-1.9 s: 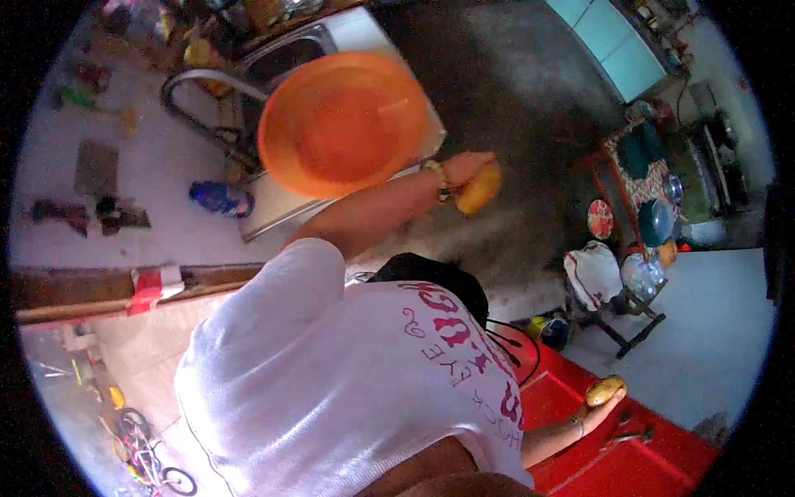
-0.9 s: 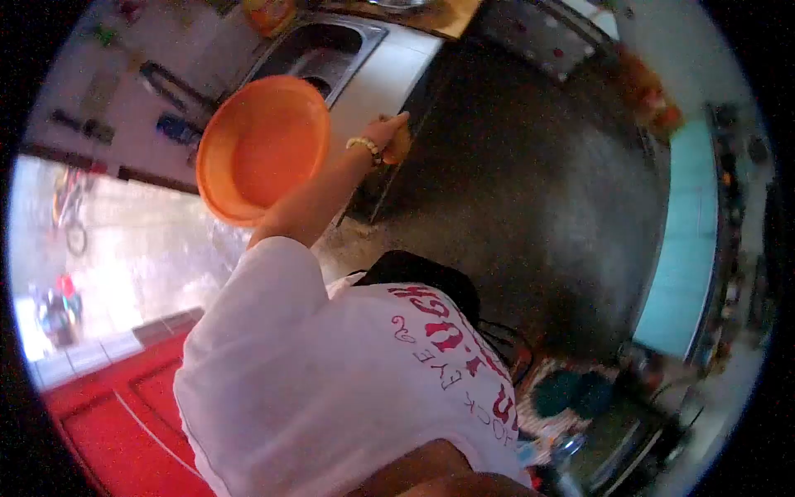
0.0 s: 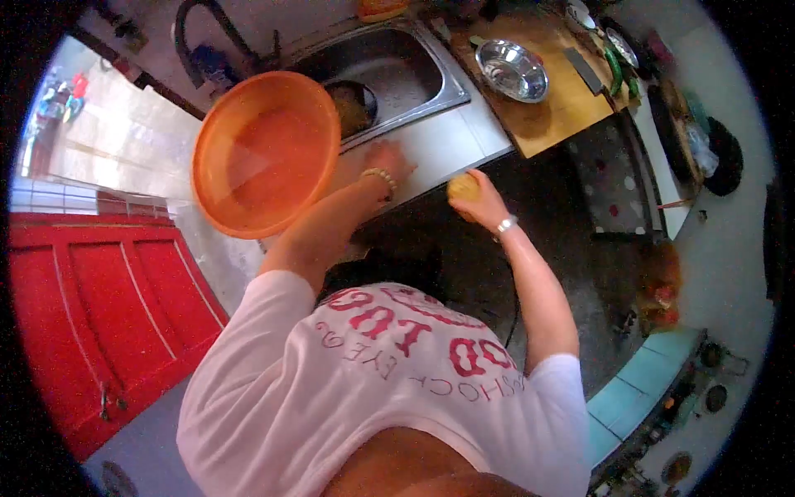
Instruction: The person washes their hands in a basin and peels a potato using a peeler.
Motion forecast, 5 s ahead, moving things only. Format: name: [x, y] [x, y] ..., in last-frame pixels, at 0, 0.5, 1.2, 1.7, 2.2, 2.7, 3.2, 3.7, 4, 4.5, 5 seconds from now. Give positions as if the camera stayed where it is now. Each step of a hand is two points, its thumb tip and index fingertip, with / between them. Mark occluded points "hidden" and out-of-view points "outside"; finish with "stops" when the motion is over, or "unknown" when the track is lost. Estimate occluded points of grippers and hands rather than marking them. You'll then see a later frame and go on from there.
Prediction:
brown-yellow potato: hidden hidden [362, 150] [362, 150] [362, 150] [362, 150] [362, 150] [362, 150] [362, 150] [359, 143] [377, 134]
speckled yellow potato: [462, 189] [423, 116] [430, 106] [415, 105] stops
green peeler: hidden hidden hidden outside outside outside outside outside [384, 58] [428, 107] [420, 99]
left hand: [414, 166]/[395, 151] [392, 149]/[375, 137] [263, 137]/[250, 129] [253, 160]/[249, 176] [237, 164]/[233, 175] [232, 168]/[231, 175] [231, 164]/[228, 171] [232, 169]/[230, 168] [237, 159]/[235, 156] [374, 145]/[363, 125] [363, 120]/[377, 121]
right hand: [454, 202]/[472, 170] [426, 129]/[423, 96] [437, 117]/[444, 97] [371, 59]/[372, 55] [263, 123]/[255, 117] outside outside outside [388, 60]/[382, 57] [428, 104]/[420, 102] [419, 97]/[408, 92]

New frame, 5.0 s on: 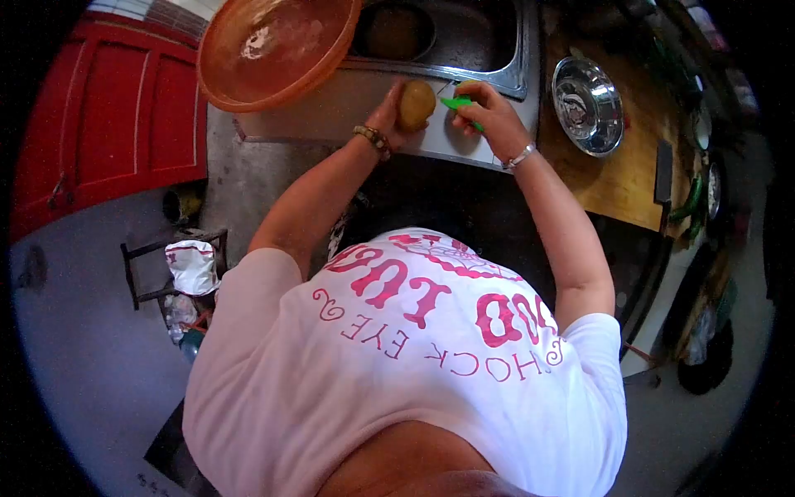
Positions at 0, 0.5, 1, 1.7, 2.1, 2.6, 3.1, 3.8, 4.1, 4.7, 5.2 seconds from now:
brown-yellow potato: [416, 103] [415, 107] [417, 104] [413, 91] [398, 87] [390, 99] [402, 98] [394, 88] [396, 96] [399, 92] [394, 82]
green peeler: [462, 108] [436, 94] [424, 96] [422, 128] [437, 135] [440, 120] [420, 89] [405, 113] [419, 86] [405, 87] [397, 110]
left hand: [398, 84]/[420, 93] [402, 86]/[418, 96] [402, 80]/[422, 90] [386, 73]/[416, 81] [380, 68]/[396, 76] [371, 83]/[391, 86] [385, 81]/[403, 87] [381, 67]/[399, 81] [385, 76]/[389, 92] [383, 72]/[399, 82] [400, 91]/[396, 73]
right hand: [462, 105]/[458, 89] [447, 107]/[443, 92] [431, 104]/[431, 92] [432, 135]/[430, 122] [443, 128]/[436, 129] [447, 111]/[440, 117] [424, 91]/[425, 84] [414, 112]/[415, 108] [425, 89]/[425, 82] [411, 94]/[414, 86] [403, 120]/[405, 108]

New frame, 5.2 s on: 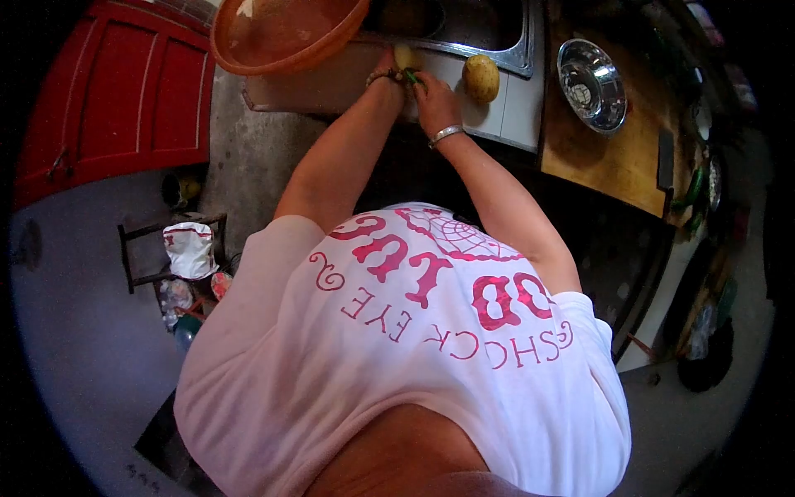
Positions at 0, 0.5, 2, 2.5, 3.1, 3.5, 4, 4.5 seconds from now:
brown-yellow potato: [405, 60] [402, 60] [413, 75] [412, 66] [400, 60] [404, 72] [407, 72] [402, 67]
green peeler: [411, 77] [438, 78] [433, 62] [426, 75] [439, 95] [439, 64] [431, 67] [439, 60]
left hand: [411, 67]/[408, 49] [397, 40]/[381, 57] [408, 57]/[415, 68] [405, 49]/[420, 60] [385, 44]/[399, 52] [394, 54]/[405, 63] [396, 54]/[410, 63] [392, 48]/[404, 58]
right hand: [417, 87]/[419, 76] [444, 82]/[439, 85] [436, 66]/[436, 61] [429, 80]/[432, 72] [446, 90]/[442, 96] [444, 69]/[443, 65] [433, 72]/[434, 67] [442, 61]/[442, 59]

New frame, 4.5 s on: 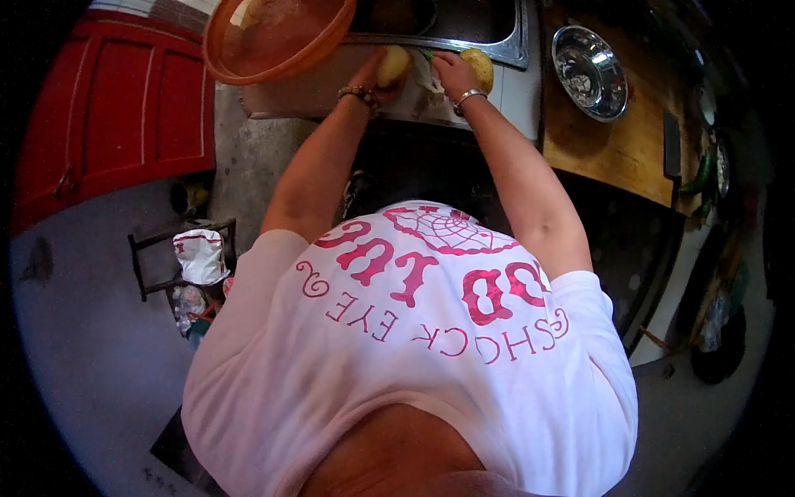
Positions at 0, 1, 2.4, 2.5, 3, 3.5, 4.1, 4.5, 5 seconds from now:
green peeler: [429, 57] [409, 72] [425, 59] [429, 55] [425, 54] [414, 67] [421, 68] [413, 78] [428, 70]
left hand: [381, 49]/[394, 57] [384, 50]/[397, 48] [383, 48]/[398, 55] [382, 49]/[396, 55] [391, 46]/[407, 57] [391, 41]/[410, 47] [378, 42]/[403, 43] stops
right hand: [431, 59]/[432, 56] [410, 83]/[414, 73] [429, 63]/[430, 61] [434, 55]/[433, 55] [430, 54]/[431, 51] [417, 72]/[420, 66] [425, 75]/[426, 72] [419, 82]/[421, 74] [431, 72]/[428, 72]

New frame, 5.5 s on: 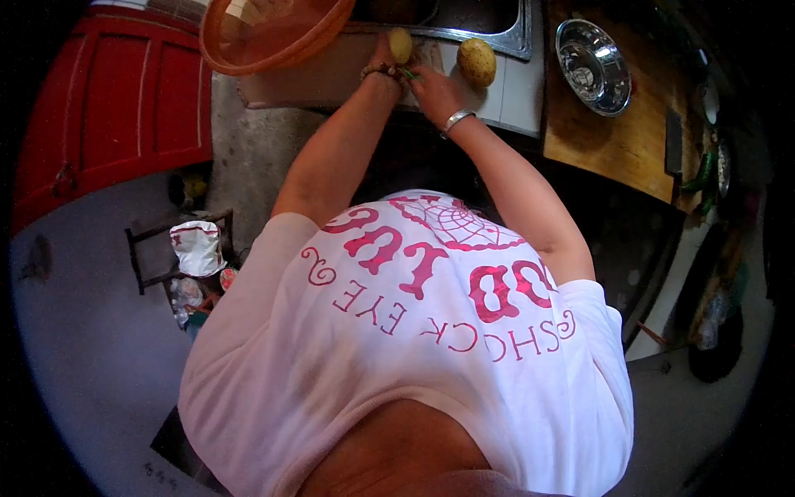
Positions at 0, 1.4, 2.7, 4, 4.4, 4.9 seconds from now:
green peeler: [409, 75] [433, 42] [441, 25] [424, 37] [426, 45] [410, 64]
right hand: [415, 81]/[417, 71] [440, 47]/[442, 43] [450, 30]/[446, 23] [433, 43]/[432, 35] [429, 49]/[429, 42] [415, 71]/[414, 58]

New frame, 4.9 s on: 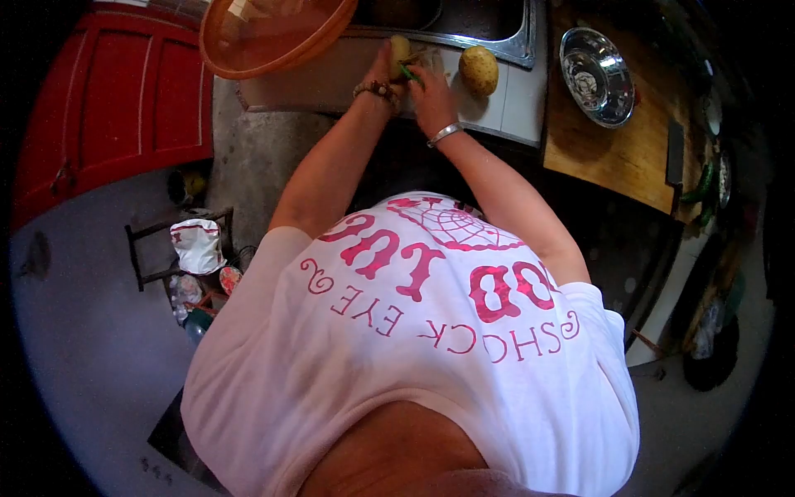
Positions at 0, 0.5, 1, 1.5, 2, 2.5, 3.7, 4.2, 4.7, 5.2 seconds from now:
green peeler: [409, 73] [431, 66] [422, 39] [414, 48] [405, 68] [412, 80] [419, 47] [413, 62] [406, 94] [432, 68]
left hand: [387, 42]/[408, 48] [369, 37]/[398, 42] [393, 46]/[413, 52] [391, 52]/[406, 57] [391, 44]/[410, 52] [378, 44]/[398, 49] [386, 51]/[408, 56] [390, 53]/[404, 58] [377, 44]/[400, 49] [380, 45]/[401, 50]
right hand: [414, 81]/[413, 68] [436, 73]/[434, 64] [430, 47]/[432, 39] [419, 53]/[422, 47] [410, 77]/[412, 66] [413, 91]/[413, 83] [427, 50]/[430, 46] [414, 70]/[417, 63] [411, 103]/[414, 92] [442, 62]/[437, 72]

